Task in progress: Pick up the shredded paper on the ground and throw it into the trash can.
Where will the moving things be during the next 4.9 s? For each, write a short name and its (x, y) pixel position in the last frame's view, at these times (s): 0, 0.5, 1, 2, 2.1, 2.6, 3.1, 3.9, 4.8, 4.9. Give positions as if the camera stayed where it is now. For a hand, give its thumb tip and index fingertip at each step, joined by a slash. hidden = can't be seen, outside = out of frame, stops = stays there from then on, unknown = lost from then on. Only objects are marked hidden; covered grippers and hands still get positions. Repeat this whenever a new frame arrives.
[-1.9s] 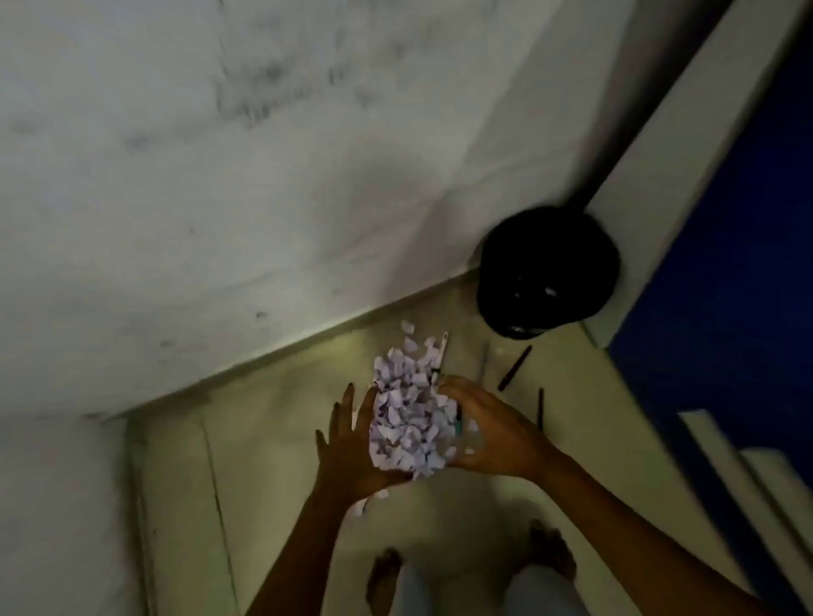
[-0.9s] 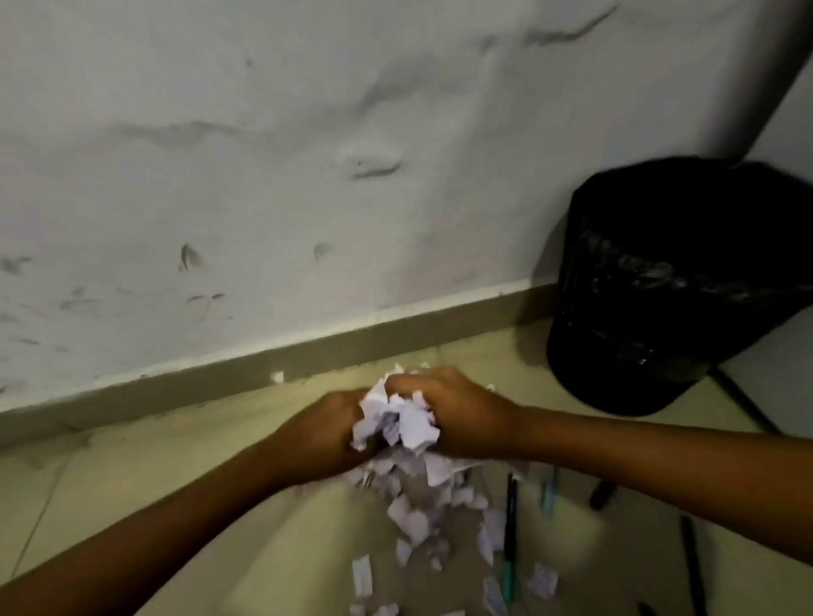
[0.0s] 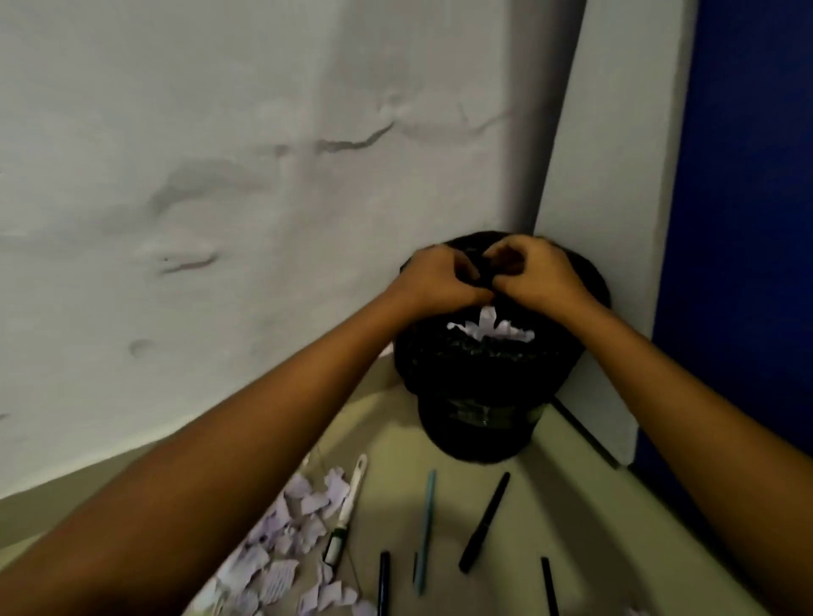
shredded white paper: (273, 552) (273, 552) (253, 593) outside outside outside outside outside outside outside
left hand: (488, 291)/(472, 277) (371, 550)/(367, 494) (292, 561)/(309, 514) (189, 508)/(193, 481) (209, 496)/(212, 463) (296, 593)/(309, 524) outside outside outside outside
right hand: (496, 280)/(488, 252) (576, 576)/(599, 562) (369, 523)/(369, 514) (227, 503)/(233, 468) (208, 550)/(216, 518) (365, 536)/(355, 522) (435, 525)/(440, 513) outside outside outside

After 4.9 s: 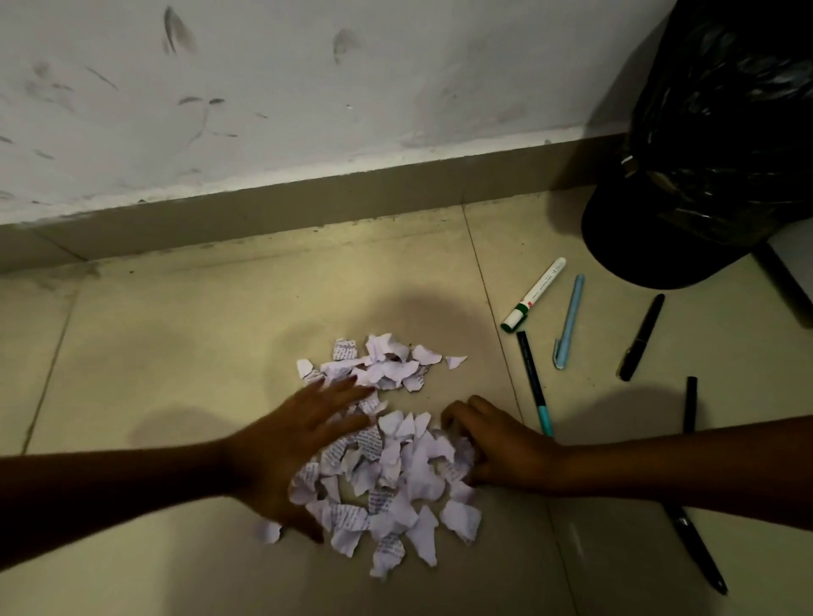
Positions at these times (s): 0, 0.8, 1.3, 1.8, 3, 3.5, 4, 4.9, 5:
shredded white paper: (381, 457) (359, 415) (377, 395) (412, 349) (476, 377) (416, 389) (389, 492) (462, 386) (472, 371)
left hand: (339, 526)/(383, 411) (307, 537)/(343, 419) (373, 400)/(365, 348) (412, 339)/(411, 320) (609, 94)/(602, 53) (390, 374)/(378, 317) (395, 473)/(391, 422) (410, 392)/(402, 372) (402, 392)/(390, 368)
right hand: (455, 474)/(437, 419) (403, 453)/(358, 394) (380, 403)/(365, 371) (408, 332)/(396, 311) (737, 32)/(714, 15) (406, 419)/(378, 363) (401, 496)/(393, 476) (428, 363)/(454, 366) (431, 341)/(458, 355)

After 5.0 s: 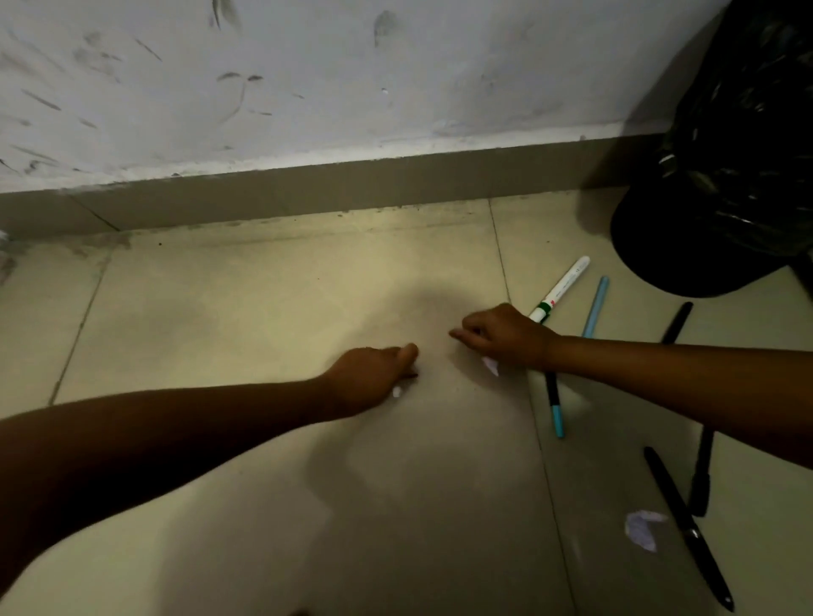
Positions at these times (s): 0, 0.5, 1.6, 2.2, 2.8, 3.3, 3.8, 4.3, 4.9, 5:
shredded white paper: (490, 366) (489, 367) (634, 491) (624, 394) (703, 512) outside outside stops
left hand: (416, 383)/(406, 358) (406, 382)/(395, 377) (528, 390)/(520, 372) (513, 396)/(511, 374) (802, 253)/(764, 289) outside outside (478, 431)/(502, 370) (468, 407)/(491, 365) (463, 405)/(492, 361)
right hand: (450, 333)/(477, 349) (486, 378)/(497, 363) (617, 467)/(624, 477) (618, 377)/(643, 379) (701, 533)/(730, 515) outside outside (561, 432)/(569, 358) (534, 425)/(558, 363) (538, 428)/(561, 364)

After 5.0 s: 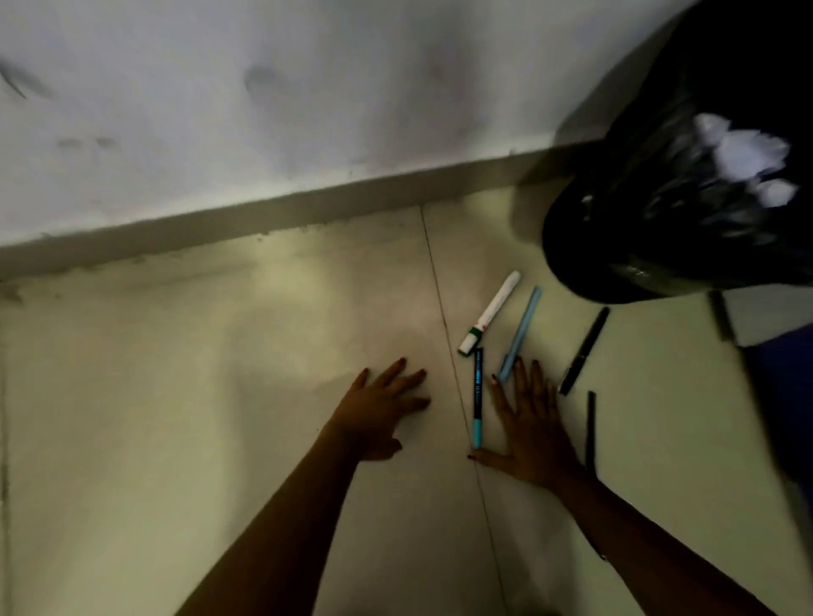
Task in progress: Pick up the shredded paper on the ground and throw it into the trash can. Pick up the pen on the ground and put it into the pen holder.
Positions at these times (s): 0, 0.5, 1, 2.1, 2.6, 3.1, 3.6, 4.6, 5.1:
black mesh pen holder: hidden hidden hidden (417, 396) (426, 412) stops
white marker with green cap: (489, 312) (489, 312) (489, 312) (489, 312) (449, 283) (400, 339) (392, 339) stops
black pen with teal cap: (478, 398) (478, 398) (478, 398) (478, 398) (476, 390) (440, 357) hidden hidden (424, 371)
light blue pen: (520, 333) (520, 333) (520, 333) (520, 333) (520, 333) (520, 333) (549, 353) (440, 409) (440, 409)
short black pen: (584, 351) (584, 351) (584, 351) (584, 351) (584, 351) (584, 351) (586, 364) (498, 378) (438, 388)
slim black pen: (591, 436) (591, 436) (591, 436) (591, 436) (591, 436) (591, 436) (591, 436) (591, 436) (605, 460)

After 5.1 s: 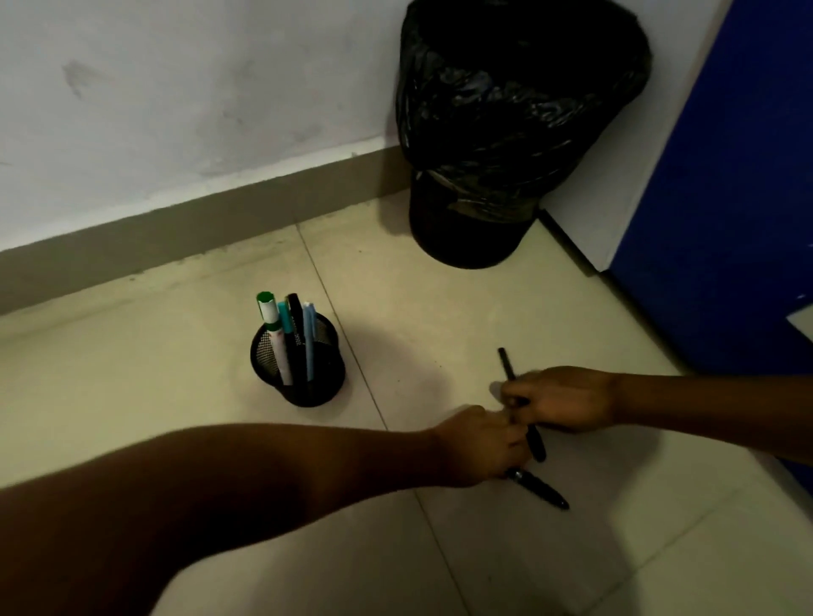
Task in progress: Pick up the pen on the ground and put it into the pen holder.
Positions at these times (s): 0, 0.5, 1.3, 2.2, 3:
black mesh pen holder: (299, 361) (299, 361) (299, 342) outside hidden
slim black pen: (521, 404) (382, 338) hidden hidden hidden
thick black pen with silver band: (523, 478) (266, 269) hidden hidden hidden
left hand: (472, 496)/(489, 475) (278, 290)/(280, 279) (286, 402)/(271, 352) (260, 190)/(273, 170) unknown
right hand: (525, 419)/(513, 413) (376, 324)/(370, 314) (321, 398)/(286, 311) outside unknown

